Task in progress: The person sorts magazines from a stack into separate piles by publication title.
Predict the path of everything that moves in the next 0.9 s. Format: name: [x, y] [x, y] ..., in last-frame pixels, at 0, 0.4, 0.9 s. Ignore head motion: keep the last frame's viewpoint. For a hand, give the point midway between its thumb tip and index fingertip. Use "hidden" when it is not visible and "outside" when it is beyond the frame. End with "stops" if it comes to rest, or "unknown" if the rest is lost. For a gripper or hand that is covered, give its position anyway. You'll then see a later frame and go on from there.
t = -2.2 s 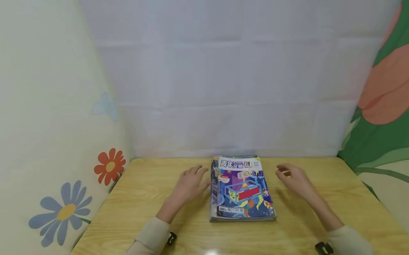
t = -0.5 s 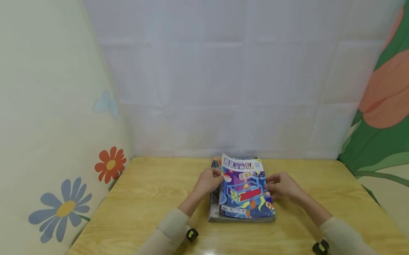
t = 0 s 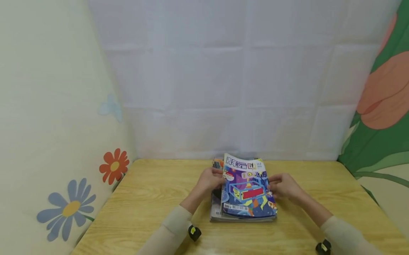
purple illustrated magazine: [247, 186] [251, 182] [263, 169]
left hand: [211, 176] [215, 169] [230, 153]
right hand: [253, 183] [257, 180] [264, 173]

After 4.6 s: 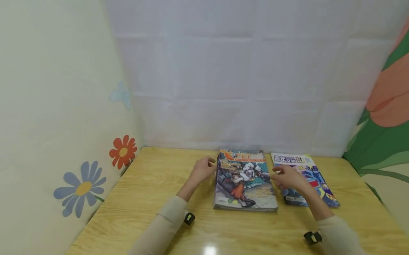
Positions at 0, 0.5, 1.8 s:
right hand: [257, 172] [255, 177] [249, 171]

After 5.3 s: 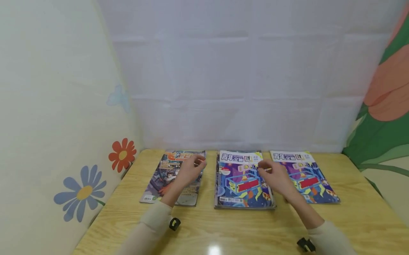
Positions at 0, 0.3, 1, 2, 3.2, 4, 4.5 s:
purple illustrated magazine: [244, 178] [244, 178] [244, 179] [249, 179] [256, 163] [290, 161] [300, 167]
left hand: [193, 160] [201, 164] [205, 174] [213, 175] [221, 161] [252, 157] [264, 168]
right hand: [244, 166] [255, 168] [252, 181] [256, 183] [264, 166] [296, 158] [307, 167]

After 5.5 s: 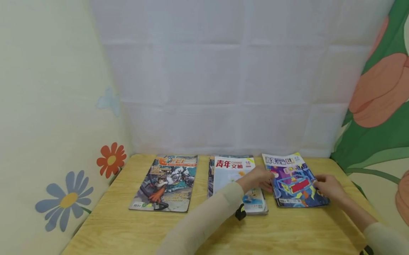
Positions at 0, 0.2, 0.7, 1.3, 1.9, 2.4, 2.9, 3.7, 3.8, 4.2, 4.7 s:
white magazine with red title and beach picture: [238, 183] [238, 183] [238, 183] [238, 183] [238, 183] [240, 183] [241, 183] [244, 178] [244, 177] [250, 176] [265, 168]
left hand: [258, 178] [258, 178] [253, 175] [227, 177] [205, 174] [202, 178] [203, 175] [209, 174] [209, 173] [213, 169] [226, 165]
right hand: [299, 178] [300, 178] [283, 178] [261, 179] [245, 177] [243, 183] [245, 183] [247, 183] [248, 182] [255, 177] [272, 170]

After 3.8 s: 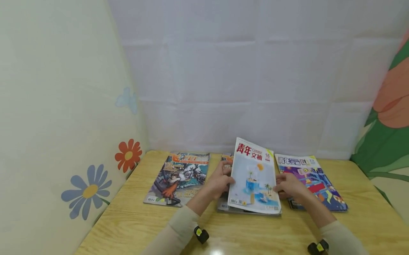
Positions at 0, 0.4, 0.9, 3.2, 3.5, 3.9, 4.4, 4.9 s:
white magazine with red title and beach picture: [254, 176] [259, 174] [276, 167] [308, 181] stops
left hand: [220, 171] [224, 167] [237, 164] [262, 173] [251, 170] [236, 171] [219, 171] [205, 172]
right hand: [259, 182] [266, 177] [284, 170] [320, 178] [313, 175] [289, 173] [269, 172] [263, 176]

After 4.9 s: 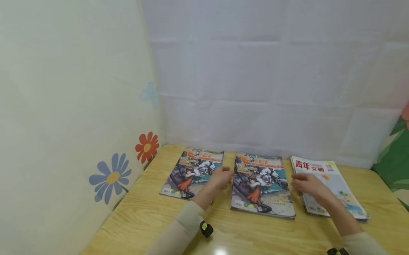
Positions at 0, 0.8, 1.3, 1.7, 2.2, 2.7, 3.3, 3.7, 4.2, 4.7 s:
anime cover magazine with orange title: [261, 183] [262, 183] [264, 185] [264, 183] [258, 180] [233, 175] [209, 169] [196, 168] [194, 172] hidden
left hand: [219, 169] [223, 176] [226, 178] [226, 178] [220, 174] [198, 168] [175, 163] [164, 162] [162, 166] unknown
right hand: [278, 177] [274, 186] [275, 182] [275, 183] [269, 178] [246, 176] [221, 174] [208, 174] [204, 177] unknown

